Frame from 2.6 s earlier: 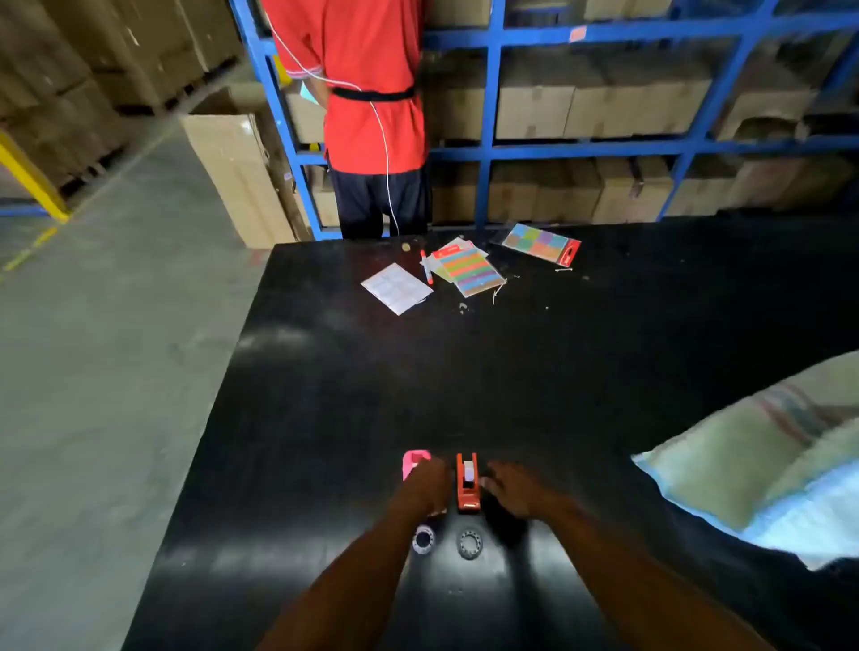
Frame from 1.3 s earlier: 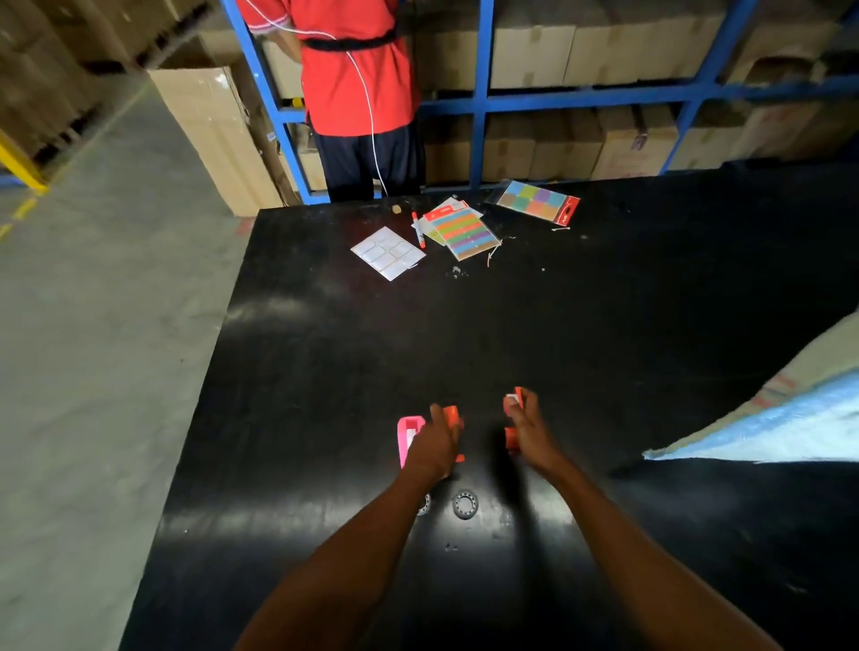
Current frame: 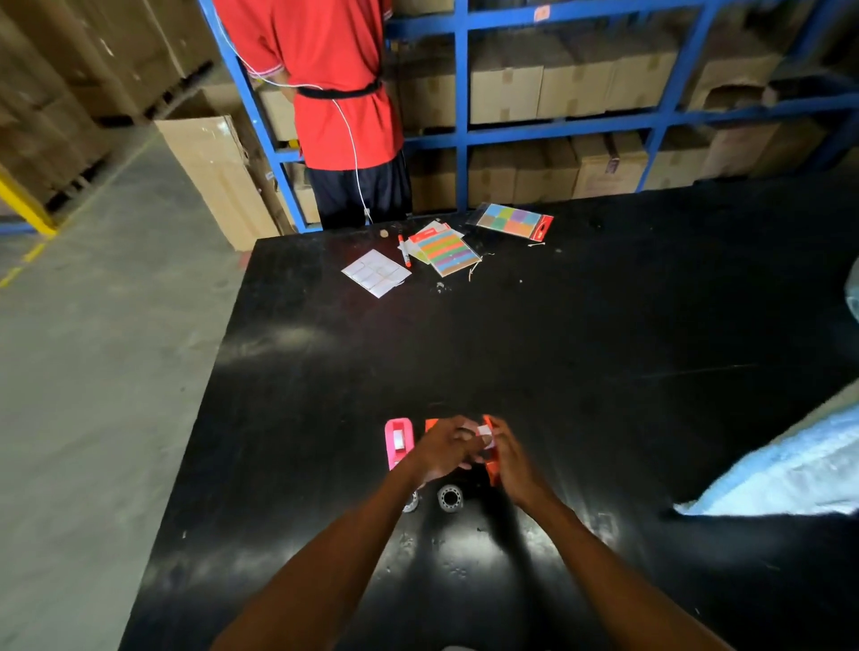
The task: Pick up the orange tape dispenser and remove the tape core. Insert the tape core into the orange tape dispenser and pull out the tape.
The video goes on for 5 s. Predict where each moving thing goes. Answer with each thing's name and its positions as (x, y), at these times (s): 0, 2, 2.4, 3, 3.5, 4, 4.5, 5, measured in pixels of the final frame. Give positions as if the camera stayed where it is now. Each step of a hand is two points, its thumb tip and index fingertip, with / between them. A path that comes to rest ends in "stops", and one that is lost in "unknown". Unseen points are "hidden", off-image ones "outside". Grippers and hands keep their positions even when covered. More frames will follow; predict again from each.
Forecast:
orange tape dispenser body: (491, 452) (484, 491) (484, 482) (487, 441) (488, 436) (482, 442) (468, 442) (444, 431)
orange tape dispenser side half: (431, 425) (431, 425) (431, 425) (444, 426) (471, 432) (463, 440) (453, 439) (430, 426)
small clear tape roll: (485, 435) hidden hidden (490, 493) stops
small clear tape roll: (451, 498) (466, 475) (472, 458) (484, 425) (485, 419) (475, 424) (460, 419) (437, 409)
left hand: (487, 441)/(482, 438) (465, 481)/(461, 472) (480, 481)/(466, 437) (448, 429)/(434, 419) (473, 421)/(478, 420) (461, 426)/(466, 420) (451, 408)/(462, 418) (421, 397)/(462, 411)
right hand: (492, 427)/(481, 416) (479, 468)/(470, 455) (473, 459)/(466, 448) (489, 427)/(484, 414) (490, 420)/(482, 409) (480, 420)/(471, 411) (467, 419)/(455, 409) (452, 403)/(442, 388)

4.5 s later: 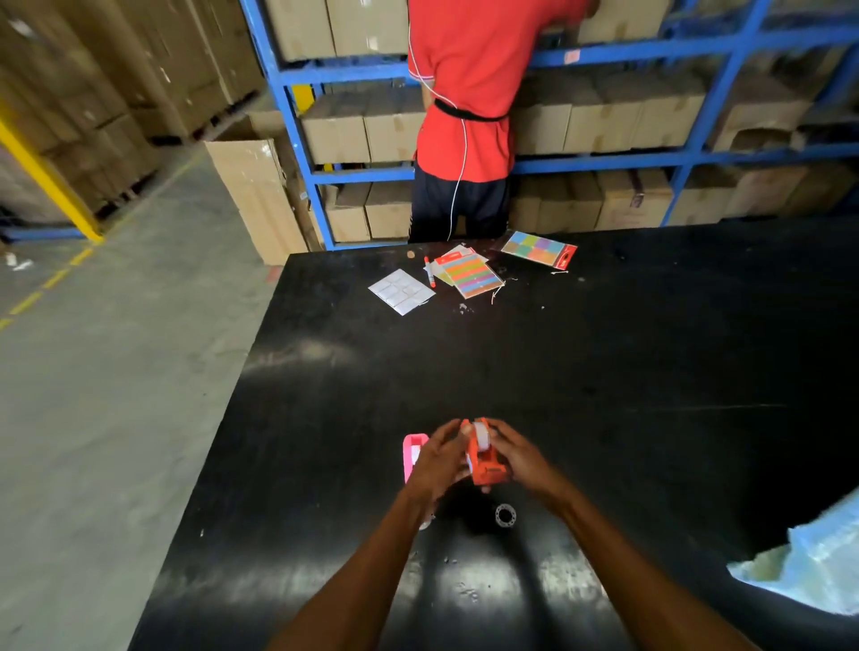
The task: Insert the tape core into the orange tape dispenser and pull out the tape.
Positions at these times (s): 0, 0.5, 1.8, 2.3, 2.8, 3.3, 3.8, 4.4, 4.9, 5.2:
orange tape dispenser body: (487, 458) (464, 448) (451, 446) (456, 446) (456, 447) (451, 454) (438, 447) (425, 428) (425, 427) (453, 439)
orange tape dispenser side half: (472, 454) (451, 438) (444, 435) (449, 434) (449, 435) (445, 438) (428, 431) (417, 419) (415, 422) (441, 436)
small clear tape roll: (481, 435) (459, 423) (453, 420) (461, 419) (460, 420) (454, 425) (436, 416) (425, 409) (421, 407) (448, 423)
left hand: (473, 423)/(482, 434) (443, 410)/(483, 427) (439, 404)/(471, 441) (442, 402)/(478, 440) (444, 404)/(476, 441) (439, 409)/(471, 445) (419, 404)/(452, 432) (410, 403)/(439, 420) (405, 401)/(443, 422) (433, 414)/(463, 437)
right hand: (487, 435)/(475, 425) (473, 418)/(464, 403) (456, 423)/(449, 407) (464, 420)/(459, 398) (464, 417)/(460, 407) (461, 424)/(450, 412) (456, 410)/(453, 410) (439, 457)/(434, 456) (459, 437)/(452, 433) (463, 433)/(454, 423)

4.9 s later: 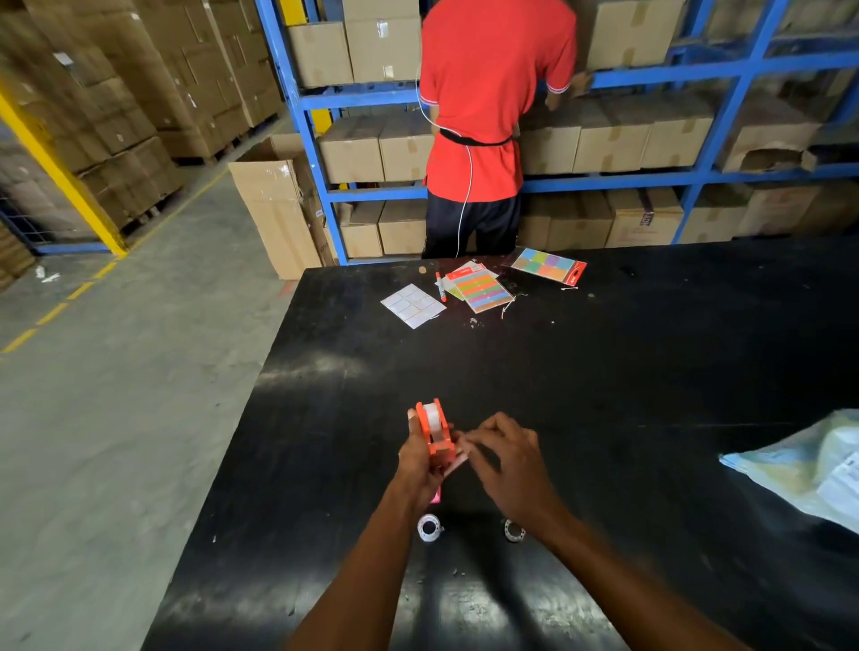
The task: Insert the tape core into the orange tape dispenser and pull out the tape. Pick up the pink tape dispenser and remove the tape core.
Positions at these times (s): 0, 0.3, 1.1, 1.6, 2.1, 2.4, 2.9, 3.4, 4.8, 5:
orange tape dispenser body: (436, 435) (462, 451) (479, 463) (477, 463) (469, 459) stops
orange tape dispenser side half: (425, 432) (451, 446) (471, 463) stops
pink tape dispenser: (435, 495) (435, 495) (435, 495) (435, 495) (435, 495) (435, 495) (407, 442) (413, 449) (424, 465) (424, 465)
small clear tape roll: (432, 417) (458, 433) (479, 453) (477, 456) hidden hidden hidden hidden (473, 458) (473, 458)
small white tape roll: hidden hidden (426, 465) (426, 465) (426, 465) (426, 465) (427, 462) (426, 458) (427, 481) (436, 502)
left hand: (416, 411)/(453, 433) (443, 425)/(472, 448) (482, 459)/(478, 467) (473, 471)/(476, 471) (414, 477)/(409, 454) (412, 505)/(401, 453) (426, 502)/(422, 440) (424, 500)/(418, 443) (416, 483)/(417, 483) (415, 487)/(415, 488)
right hand: (469, 447)/(462, 443) (472, 444)/(464, 434) (482, 464)/(479, 451) (475, 463)/(479, 452) (460, 463)/(456, 463) (429, 470)/(423, 450) (425, 468)/(426, 454) (425, 468)/(421, 454) (427, 496)/(437, 480) (437, 514)/(444, 503)

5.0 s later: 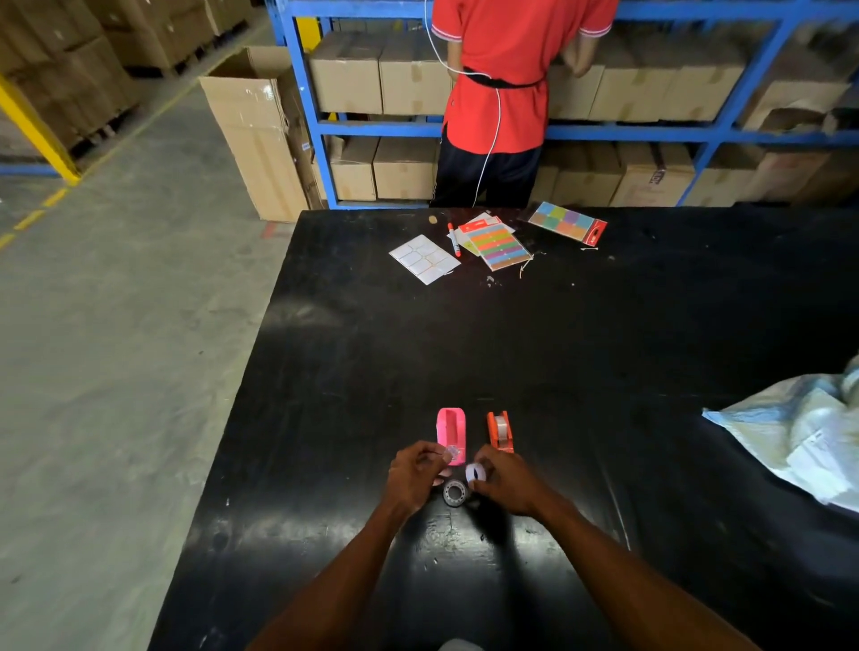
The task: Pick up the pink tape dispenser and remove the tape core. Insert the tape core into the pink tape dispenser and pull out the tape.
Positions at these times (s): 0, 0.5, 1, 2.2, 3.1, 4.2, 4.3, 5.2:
small clear tape roll: (455, 493) (455, 493) (453, 491) (454, 460) (450, 490) (457, 463) (457, 466) (455, 476)
small white tape roll: (475, 474) (488, 504) hidden (491, 504) stops
small clear plastic tape core: (448, 455) (446, 455) (443, 456) (442, 468) (437, 493) (445, 456) (446, 461) (444, 470)
left hand: (449, 457)/(448, 457) (447, 457)/(443, 459) (445, 455)/(444, 456) (445, 470)/(447, 471) (438, 511)/(448, 505) (460, 458)/(457, 466) (461, 463)/(457, 474) (458, 473)/(454, 486)
right hand: (473, 484)/(480, 473) (484, 515)/(485, 486) (454, 498)/(457, 464) (461, 479)/(449, 451) (449, 499)/(439, 477) (447, 472)/(449, 452) (447, 476)/(450, 459) (446, 487)/(446, 472)

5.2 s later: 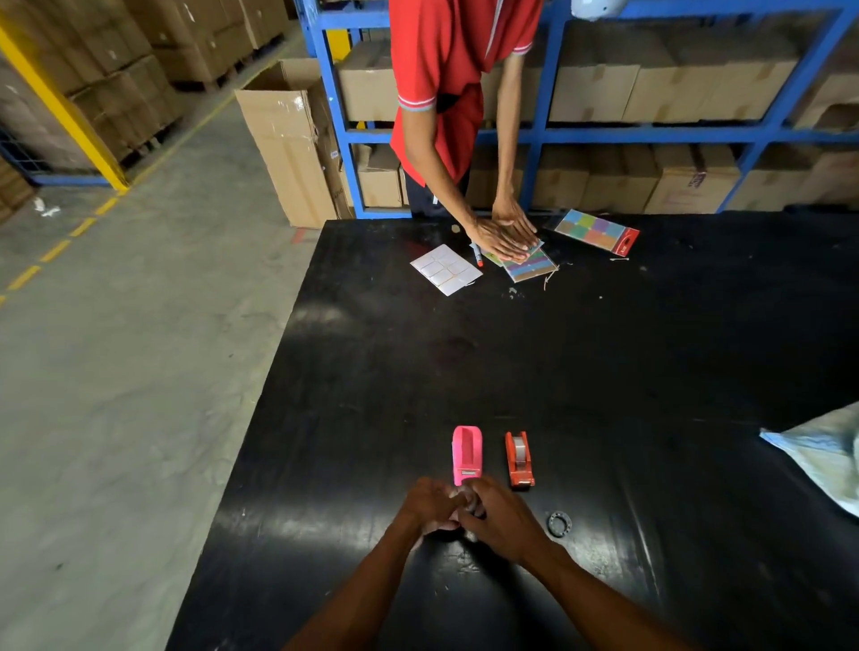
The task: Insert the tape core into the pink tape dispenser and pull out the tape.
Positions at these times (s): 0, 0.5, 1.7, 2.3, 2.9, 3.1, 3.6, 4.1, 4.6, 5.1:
small clear tape roll: (468, 501) (470, 491) (469, 496) (475, 485) (479, 460) (477, 446) (469, 443) stops
small clear plastic tape core: (456, 494) (463, 490) (463, 499) (474, 485) (477, 461) (476, 447) hidden hidden hidden hidden
left hand: (471, 498)/(467, 511) (469, 476)/(469, 491) (466, 484)/(466, 497) (452, 496)/(457, 496) (464, 500)/(445, 451) (473, 489)/(455, 428) (472, 486)/(465, 430) (471, 487)/(459, 426) stops
right hand: (458, 512)/(459, 496) (457, 495)/(458, 474) (459, 504)/(460, 483) (469, 494)/(471, 472) (475, 469)/(477, 453) (475, 455)/(476, 435) (465, 445)/(467, 434) (469, 440)/(472, 437) (466, 449)/(467, 432) (466, 448)/(466, 432)

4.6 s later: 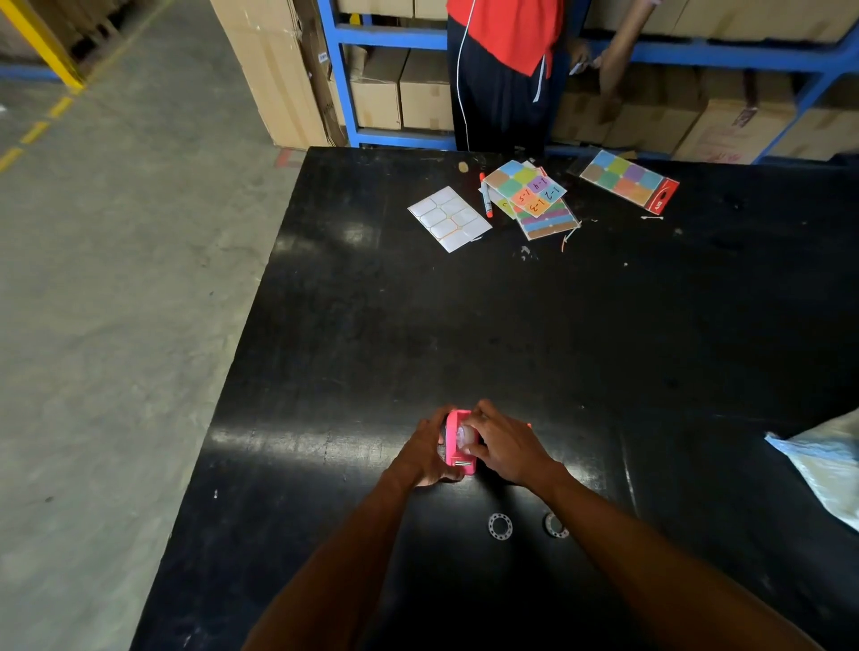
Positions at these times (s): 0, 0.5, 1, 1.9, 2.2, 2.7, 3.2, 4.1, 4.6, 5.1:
right hand: (463, 445)/(464, 424) (463, 443)/(463, 424) (458, 436)/(459, 421) (454, 447)/(454, 429) (464, 434)/(462, 425) (469, 445)/(463, 445) (461, 435)/(457, 416) stops

